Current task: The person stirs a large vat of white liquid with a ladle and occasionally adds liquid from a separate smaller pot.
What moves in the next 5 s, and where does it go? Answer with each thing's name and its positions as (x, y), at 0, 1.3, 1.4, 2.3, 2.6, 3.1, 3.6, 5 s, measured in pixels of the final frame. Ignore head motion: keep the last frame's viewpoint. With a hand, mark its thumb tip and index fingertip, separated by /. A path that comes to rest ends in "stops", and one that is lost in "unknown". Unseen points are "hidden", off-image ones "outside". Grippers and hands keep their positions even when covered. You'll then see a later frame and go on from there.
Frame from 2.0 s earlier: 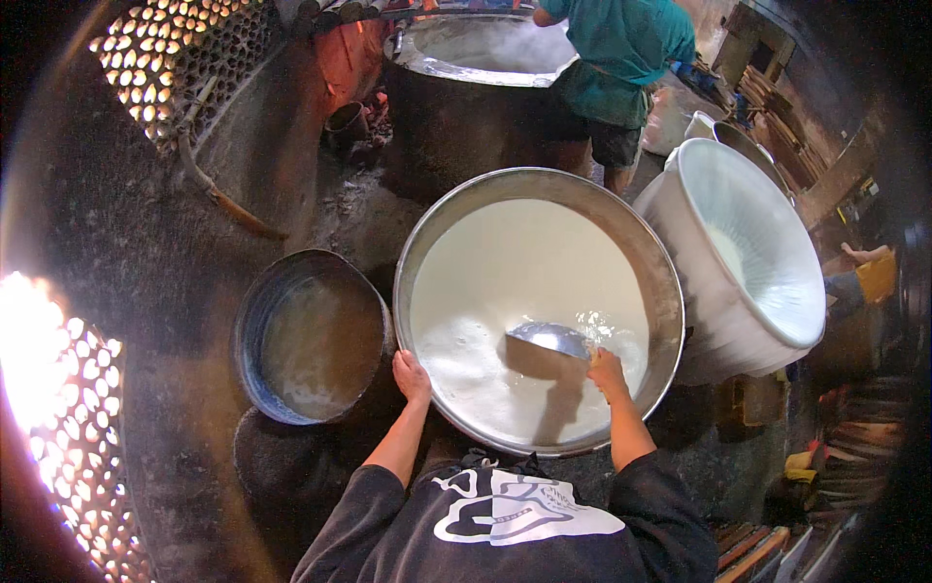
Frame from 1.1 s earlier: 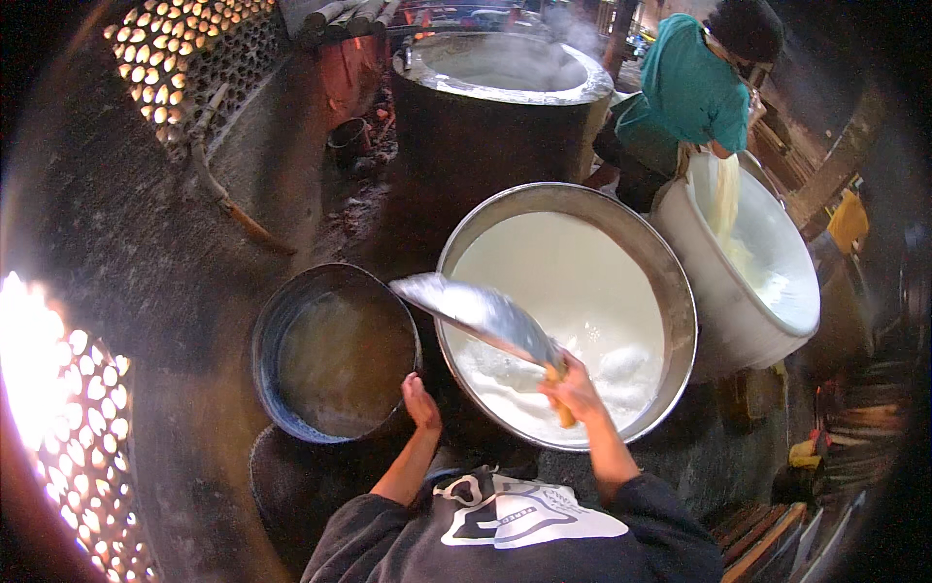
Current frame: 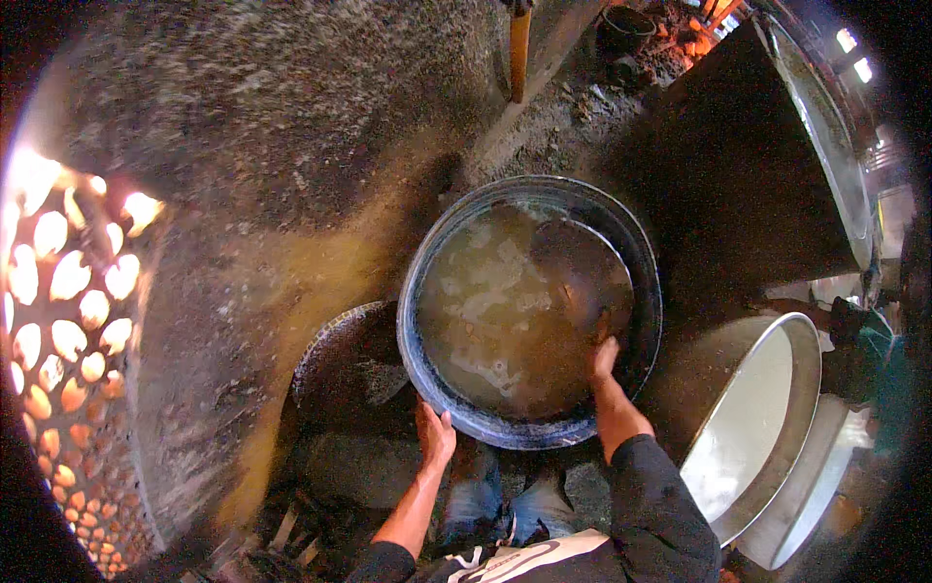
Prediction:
metal ladle with wooden handle: (581, 280) (620, 362) (661, 383) (695, 457) (690, 455) (724, 449) (775, 451) (670, 452)
left hand: (450, 415)/(423, 395) (475, 422)/(474, 410) (516, 424)/(515, 411) (616, 453)/(615, 431) (623, 453)/(621, 433) (619, 443)/(616, 424) (647, 441)/(640, 423) (652, 439)/(646, 422)
right hand: (599, 333)/(598, 334) (627, 462)/(634, 453) (659, 478)/(666, 470) (655, 500)/(655, 502) (639, 476)/(639, 481) (668, 498)/(661, 495) (734, 500)/(747, 496) (667, 498)/(674, 492)

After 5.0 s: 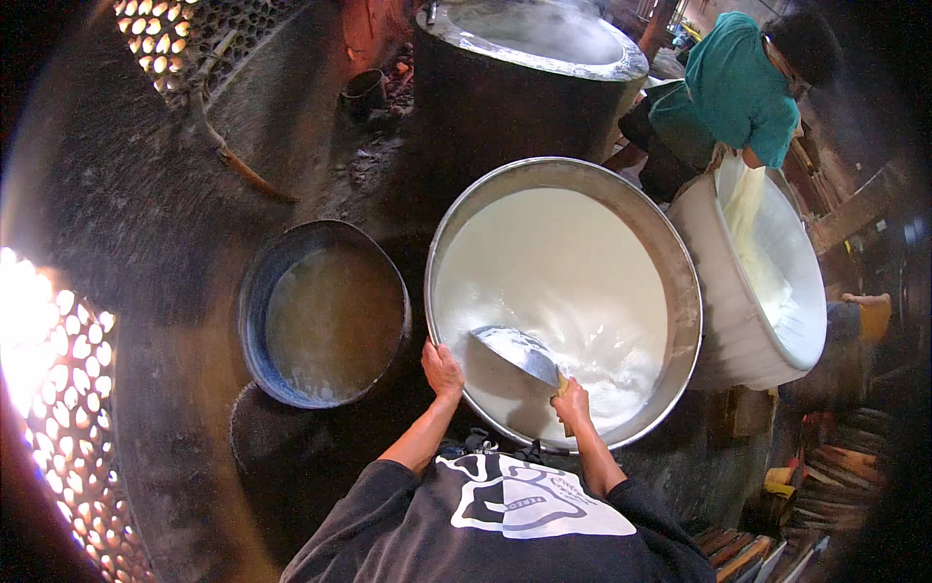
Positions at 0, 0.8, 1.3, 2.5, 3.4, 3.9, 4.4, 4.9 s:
metal ladle with wooden handle: (518, 356) (515, 292) (566, 367) (571, 337) (517, 283) (533, 328) (586, 380) (645, 316)
right hand: (558, 396)/(566, 387) (561, 317)/(564, 296) (603, 386)/(605, 372) (608, 373)/(613, 362) (578, 319)/(581, 295) (579, 344)/(576, 330) (628, 403)/(630, 387) (681, 360)/(689, 340)

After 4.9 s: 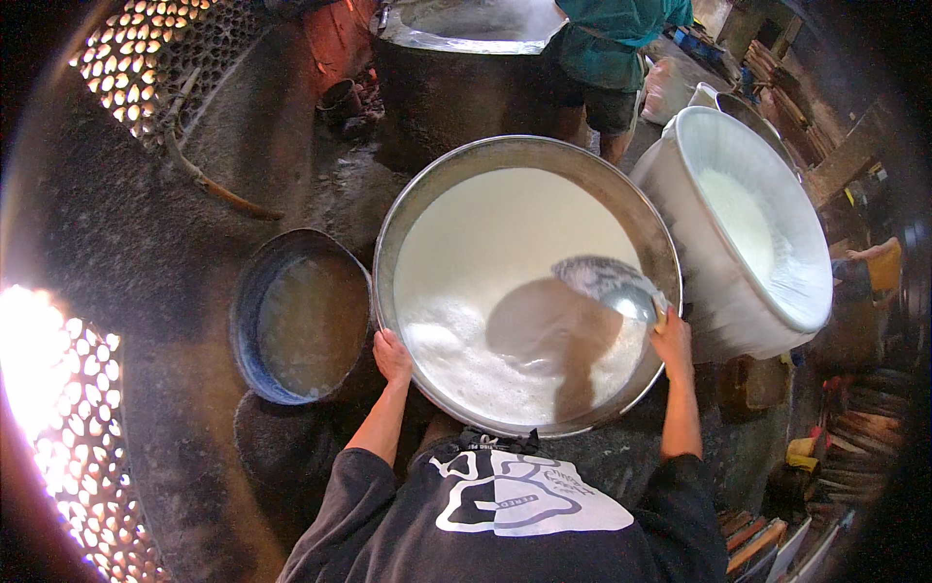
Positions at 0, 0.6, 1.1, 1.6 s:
metal ladle with wooden handle: (613, 287) (528, 323) (473, 342) (476, 263)
left hand: (388, 330)/(386, 333) (395, 331)/(394, 337) (404, 333)/(405, 338) (406, 331)/(405, 337)
right hand: (659, 331)/(666, 308) (571, 355)/(578, 343) (525, 383)/(534, 371) (531, 276)/(525, 258)

